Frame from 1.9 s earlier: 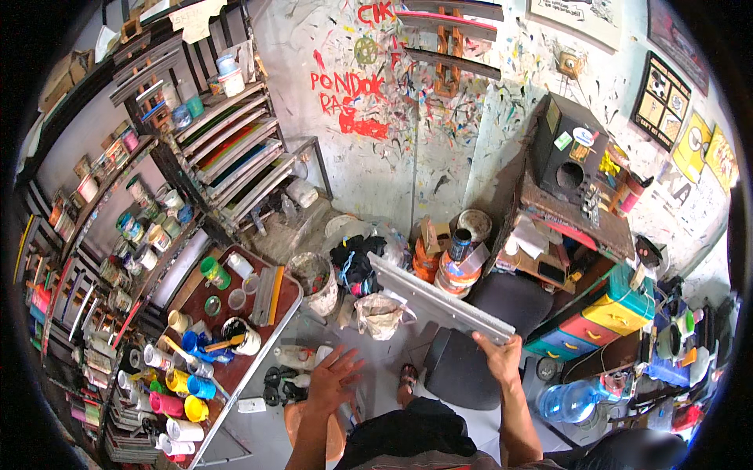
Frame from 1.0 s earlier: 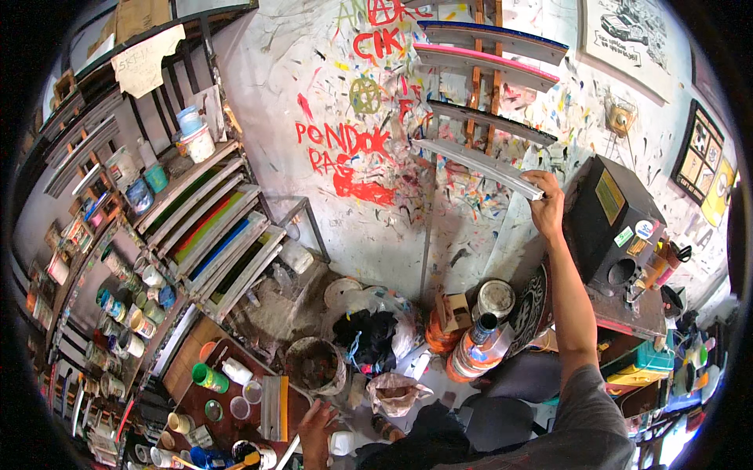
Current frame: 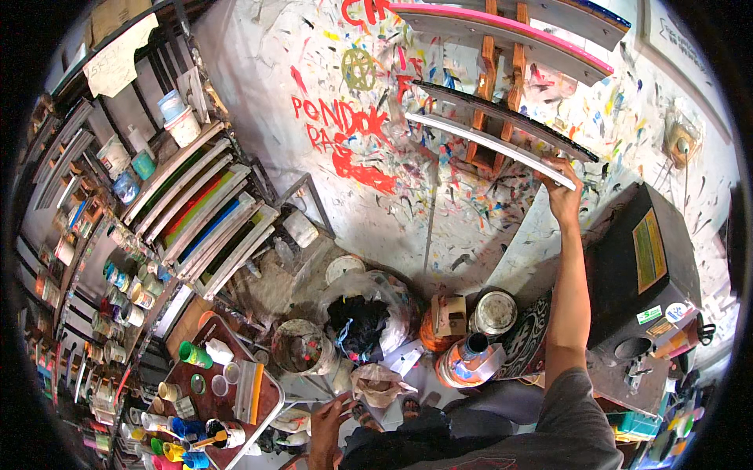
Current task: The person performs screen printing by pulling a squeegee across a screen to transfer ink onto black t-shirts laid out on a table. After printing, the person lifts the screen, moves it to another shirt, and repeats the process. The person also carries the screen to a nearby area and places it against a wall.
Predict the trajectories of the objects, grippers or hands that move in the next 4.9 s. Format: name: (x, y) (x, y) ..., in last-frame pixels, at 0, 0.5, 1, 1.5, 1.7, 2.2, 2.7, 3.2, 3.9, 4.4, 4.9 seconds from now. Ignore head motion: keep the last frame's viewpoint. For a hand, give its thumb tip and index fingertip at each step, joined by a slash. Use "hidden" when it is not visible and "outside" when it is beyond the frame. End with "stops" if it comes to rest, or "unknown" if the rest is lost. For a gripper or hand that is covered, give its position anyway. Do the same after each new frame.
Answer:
long aluminum squeegee with pale blade: (492, 143) (494, 138) (506, 128) hidden hidden hidden hidden hidden hidden hidden hidden
left hand: (337, 401)/(346, 394) (348, 419)/(351, 409) (353, 433)/(352, 420) outside/(325, 461) outside outside outside outside outside outside outside
right hand: (541, 173)/(545, 161) (540, 170)/(547, 155) (539, 195)/(553, 190) (392, 401)/(393, 391) (384, 419)/(381, 410) outside outside/(349, 469) outside unknown

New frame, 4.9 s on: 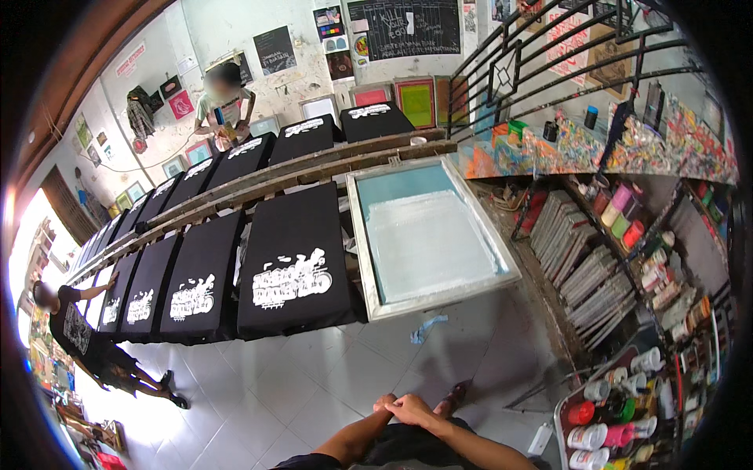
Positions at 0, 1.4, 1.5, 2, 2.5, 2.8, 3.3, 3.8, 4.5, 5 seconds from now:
teal printing screen with white ink and metal frame: (426, 233) (423, 223) (430, 219) (499, 156) (526, 174) (514, 159) (484, 129) (466, 120) (454, 114) (435, 109)
left hand: (409, 407)/(404, 409) (347, 300)/(360, 325) (347, 303)/(362, 328) (491, 194)/(478, 203) (530, 182)/(511, 191) (518, 163)/(499, 172) (485, 128)/(469, 138) (463, 113)/(450, 123) (441, 106)/(430, 113) (417, 104)/(413, 110)
right hand: (380, 403)/(392, 411) (499, 253)/(501, 270) (506, 249)/(507, 266) (568, 198)/(558, 210) (581, 206)/(574, 220) (566, 181)/(563, 196) (542, 154)/(544, 163) (522, 143)/(521, 153) (497, 128)/(497, 140) (472, 113)/(475, 126)

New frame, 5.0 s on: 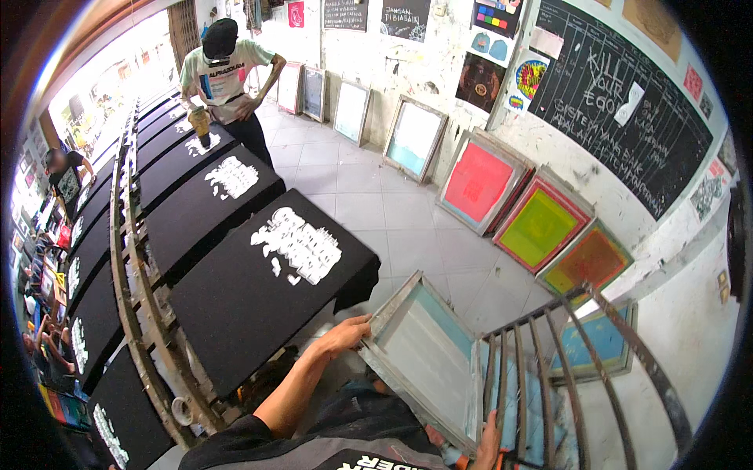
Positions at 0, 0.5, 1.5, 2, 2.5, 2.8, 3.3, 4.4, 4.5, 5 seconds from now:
teal printing screen with white ink and metal frame: (429, 356) (449, 303) (432, 205) (418, 168) (412, 150) (413, 134) (407, 129) (410, 131) stops
left hand: (369, 334)/(373, 320) (417, 257)/(403, 260) (419, 191)/(415, 200) (412, 159)/(402, 164) (406, 139)/(397, 144) (404, 118)/(390, 131) (351, 150)/(346, 160) (338, 140)/(335, 148) (339, 139)/(335, 148) (331, 136)/(327, 145)
right hand: (495, 413)/(476, 424) (510, 346)/(493, 370) (480, 205)/(488, 226) (454, 165)/(466, 166) (418, 146)/(420, 139) (420, 130)/(420, 125) (420, 123)/(423, 120) (427, 124)/(431, 122) (427, 124)/(431, 121) (420, 130)/(428, 131)

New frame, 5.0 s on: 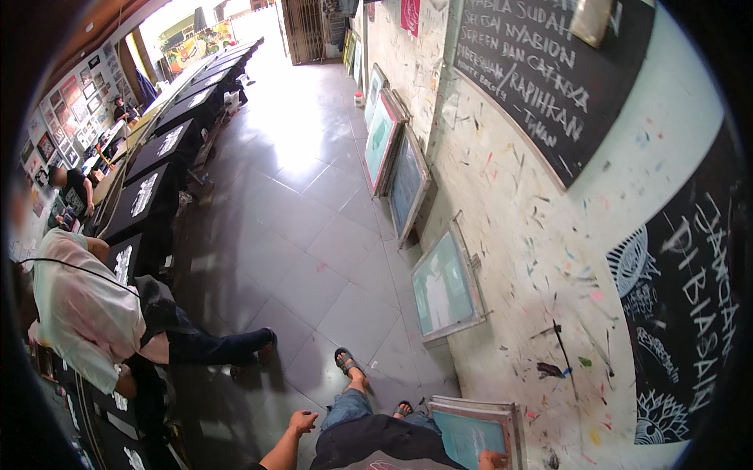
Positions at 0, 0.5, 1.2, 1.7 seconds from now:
left hand: (318, 414)/(311, 413) (293, 360)/(290, 363) (293, 258)/(292, 265) (290, 251)/(290, 257)
right hand: (491, 446)/(502, 449) (411, 344)/(422, 343) (415, 284)/(428, 292) (377, 172)/(388, 173)

